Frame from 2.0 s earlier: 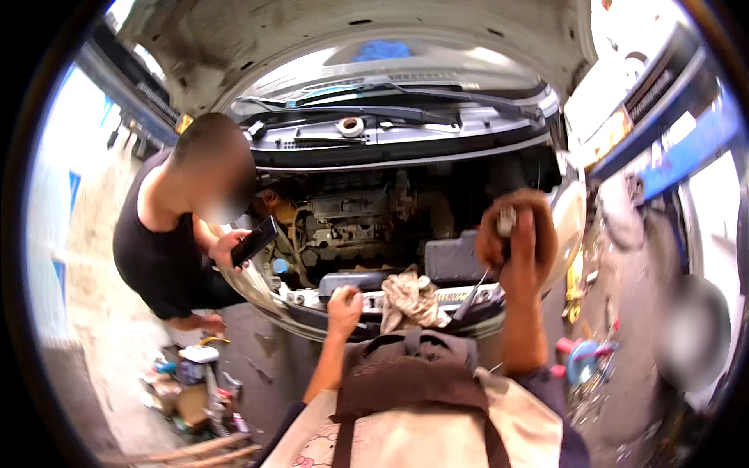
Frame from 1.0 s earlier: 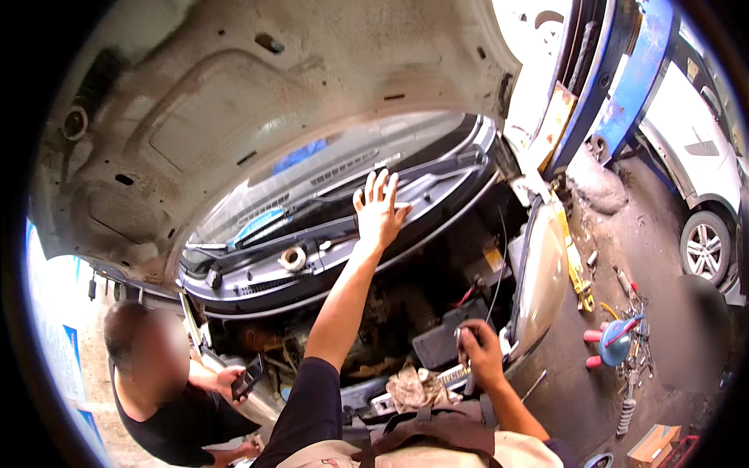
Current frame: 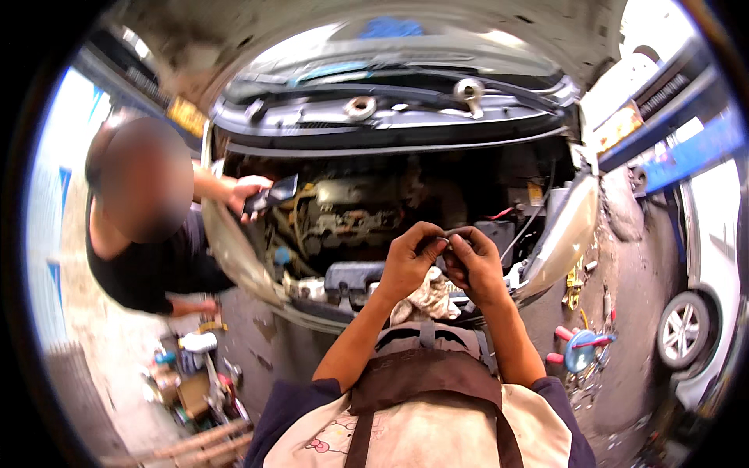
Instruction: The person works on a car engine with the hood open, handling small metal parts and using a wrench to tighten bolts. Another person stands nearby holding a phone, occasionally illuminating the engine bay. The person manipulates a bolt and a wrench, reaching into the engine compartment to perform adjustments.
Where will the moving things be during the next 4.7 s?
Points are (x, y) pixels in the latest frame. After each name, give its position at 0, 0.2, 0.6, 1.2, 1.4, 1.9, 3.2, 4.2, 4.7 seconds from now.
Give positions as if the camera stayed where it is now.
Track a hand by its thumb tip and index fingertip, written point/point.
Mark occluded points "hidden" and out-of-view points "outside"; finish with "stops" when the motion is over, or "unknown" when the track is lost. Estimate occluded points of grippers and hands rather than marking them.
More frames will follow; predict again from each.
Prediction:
small threaded metal fitting with white tip: (447, 242) (421, 286) (373, 282) (365, 275) stops
left hand: (444, 244)/(441, 238) (414, 291)/(412, 285) (354, 279)/(356, 279) (290, 291)/(287, 287) (290, 291)/(287, 288) (288, 293)/(286, 290) (292, 288)/(291, 286) stops
right hand: (455, 238)/(451, 240) (425, 281)/(422, 289) (380, 274)/(379, 267) (365, 272)/(367, 269) (366, 276)/(367, 273) (374, 281)/(369, 279) (371, 278)/(365, 277) (361, 278)/(370, 278) (368, 275)/(368, 276)

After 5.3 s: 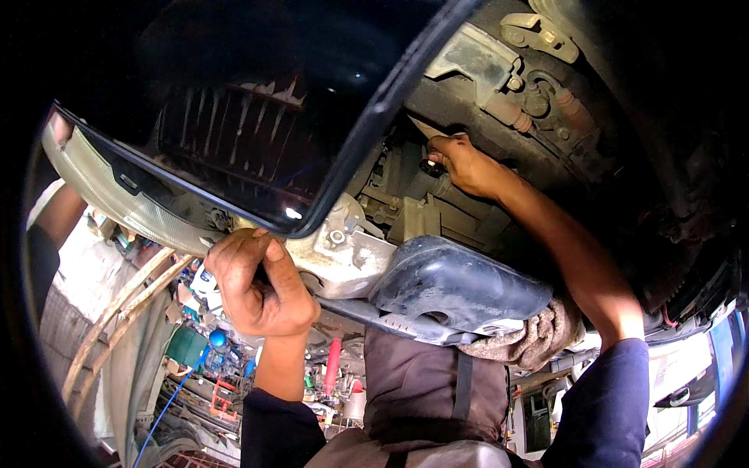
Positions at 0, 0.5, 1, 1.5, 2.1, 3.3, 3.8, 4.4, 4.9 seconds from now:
small threaded metal fitting with white tip: (432, 163) (434, 162) (433, 164) (433, 163) (431, 160) (449, 163) stops
silver open-end wrench: hidden hidden hidden hidden hidden hidden hidden (719, 301) (578, 341)
left hand: (268, 243)/(262, 234) (264, 244)/(261, 234) (263, 243)/(260, 232) (264, 244)/(260, 232) (349, 216)/(355, 196) (425, 144)/(424, 149) (413, 136)/(409, 139) (425, 140)/(426, 147) (435, 146)/(438, 157)
right hand: (431, 158)/(435, 157) (440, 165)/(431, 152) (429, 157)/(432, 157) (424, 153)/(434, 157) (427, 151)/(430, 143) (440, 214)/(451, 194) unknown

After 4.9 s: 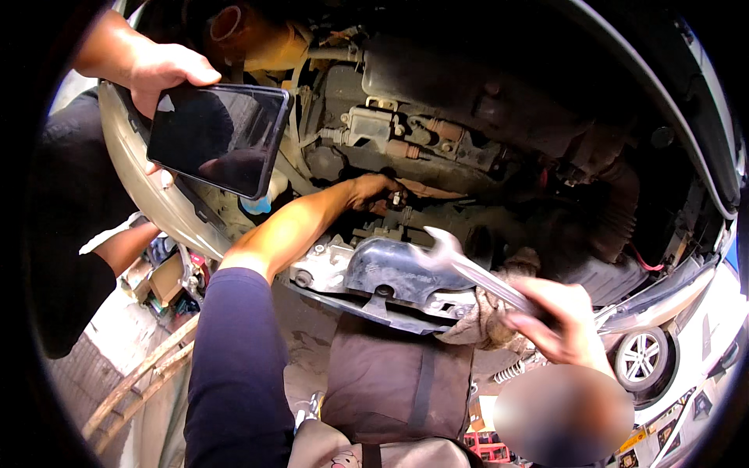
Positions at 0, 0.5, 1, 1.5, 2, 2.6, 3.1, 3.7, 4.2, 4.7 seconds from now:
silver open-end wrench: (486, 278) (424, 207) (431, 204) (414, 199) (417, 199) (421, 200) (427, 197) (419, 197) stops
right hand: (522, 303)/(533, 284) (439, 221)/(451, 216) (463, 216)/(461, 217) (441, 220)/(438, 222) (373, 208)/(380, 214) (446, 221)/(440, 209) (453, 207)/(449, 202) (436, 210)/(436, 212) (389, 212)/(392, 212) (441, 213)/(441, 207)

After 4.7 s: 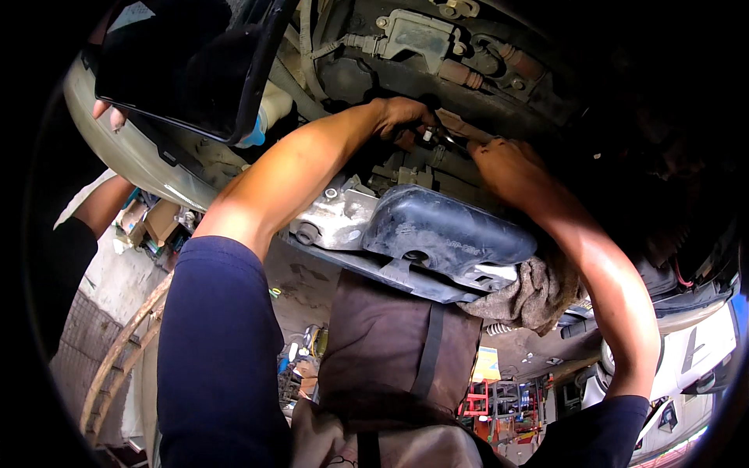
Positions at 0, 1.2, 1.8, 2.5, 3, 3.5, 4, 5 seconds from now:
silver open-end wrench: (454, 140) hidden (453, 140) (437, 133) (450, 145) (455, 137) (453, 135) (452, 141)
right hand: (481, 163)/(479, 154) (421, 152)/(430, 157) (481, 160)/(471, 145) (449, 158)/(448, 157) (472, 169)/(473, 166) (487, 157)/(467, 134) (480, 153)/(458, 135) (474, 163)/(472, 161)

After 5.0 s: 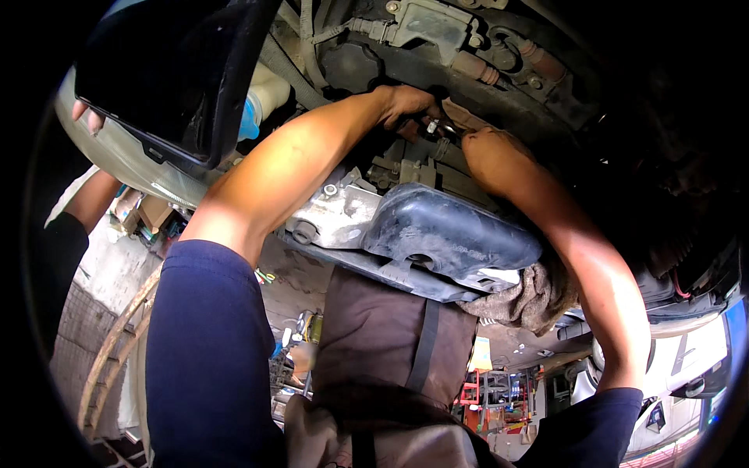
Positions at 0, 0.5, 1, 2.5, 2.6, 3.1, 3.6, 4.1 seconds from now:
silver open-end wrench: (455, 132) (458, 127) (450, 126) (452, 128) (450, 125) (442, 124) (447, 130) (452, 135)
left hand: (442, 120)/(439, 131) (439, 120)/(441, 130) (439, 118)/(440, 129) (442, 117)/(444, 129) (438, 119)/(444, 126) (440, 119)/(439, 122) (425, 116)/(423, 119) (438, 115)/(431, 122)
right hand: (478, 156)/(476, 154) (486, 147)/(473, 128) (470, 141)/(465, 141) (480, 142)/(471, 135) (475, 141)/(465, 135) (461, 140)/(462, 144) (428, 145)/(423, 144) (476, 151)/(473, 152)

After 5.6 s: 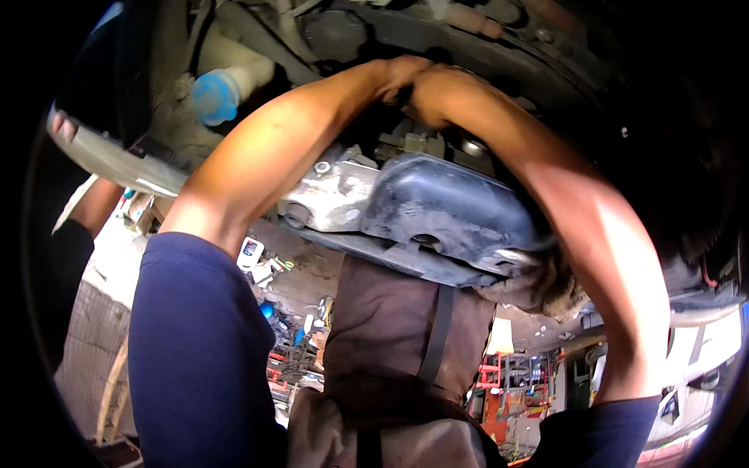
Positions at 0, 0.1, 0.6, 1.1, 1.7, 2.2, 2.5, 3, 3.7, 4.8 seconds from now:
right hand: (421, 113)/(430, 109) (442, 129)/(442, 123) (488, 128)/(477, 109) (489, 120)/(476, 108) (478, 127)/(475, 115) (476, 119)/(468, 107) (461, 118)/(460, 118) (437, 127)/(432, 120) (483, 127)/(463, 100) (424, 129)/(429, 130)

